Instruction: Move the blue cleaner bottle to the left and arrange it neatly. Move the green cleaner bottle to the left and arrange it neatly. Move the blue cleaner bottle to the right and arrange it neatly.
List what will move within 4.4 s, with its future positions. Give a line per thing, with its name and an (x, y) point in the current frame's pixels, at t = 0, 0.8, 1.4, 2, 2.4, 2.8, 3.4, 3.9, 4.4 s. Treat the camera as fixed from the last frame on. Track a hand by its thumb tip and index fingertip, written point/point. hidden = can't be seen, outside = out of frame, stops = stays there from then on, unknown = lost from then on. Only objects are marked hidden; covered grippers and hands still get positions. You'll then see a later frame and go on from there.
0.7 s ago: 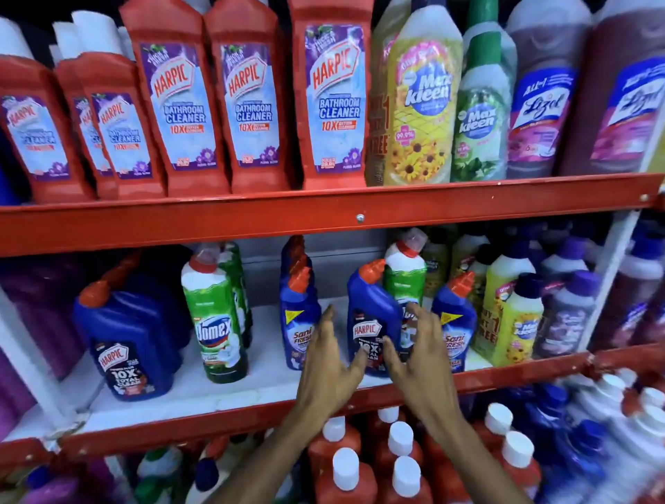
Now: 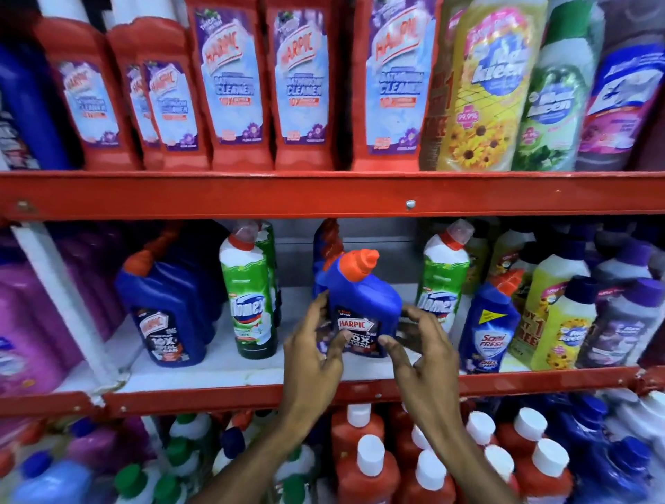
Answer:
blue Harpic cleaner bottle: (363, 308) (141, 333) stops
green Domex cleaner bottle: (444, 281) (444, 281) (444, 281) (444, 281) (430, 295) (346, 299) (234, 306) (233, 315) (233, 315)
left hand: (347, 329)/(333, 292) (125, 364)/(110, 321) (246, 349)/(237, 300) (399, 320)/(394, 283) (421, 332)/(412, 288) (334, 338)/(320, 295) (237, 345)/(216, 302) (303, 375)/(291, 322) (442, 364)/(436, 316)
right hand: (383, 334)/(394, 307) (165, 351)/(175, 332) (298, 343)/(317, 292) (422, 338)/(448, 307) (437, 337)/(449, 311) (361, 338)/(372, 309) (253, 342)/(255, 318) (345, 370)/(351, 321) (486, 363)/(509, 323)

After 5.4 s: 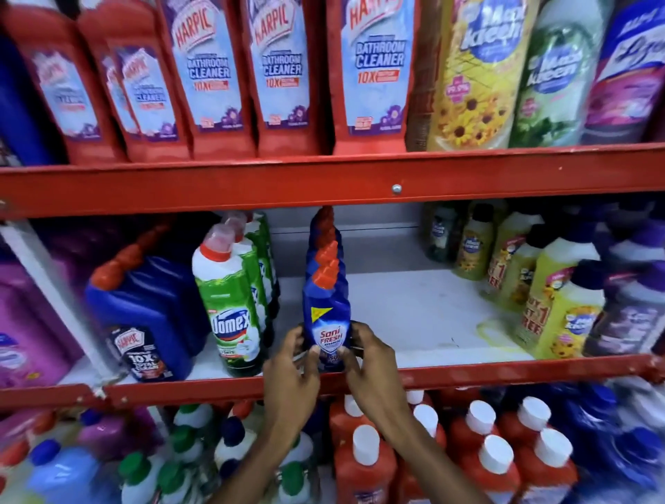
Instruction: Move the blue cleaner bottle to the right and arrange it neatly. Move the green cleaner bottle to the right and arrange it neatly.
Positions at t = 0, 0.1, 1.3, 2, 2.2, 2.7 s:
green Domex cleaner bottle: (230, 307) (230, 307) (230, 307) (234, 302) (240, 303) (215, 299)
left hand: (311, 348)/(309, 327) (310, 350)/(308, 327) (317, 316)/(304, 300) (213, 318)/(226, 303) (217, 320)/(232, 304) (102, 365)/(107, 344)
right hand: (343, 347)/(339, 326) (345, 350)/(340, 325) (364, 321)/(363, 301) (262, 316)/(241, 311) (267, 318)/(243, 324) (191, 349)/(181, 337)

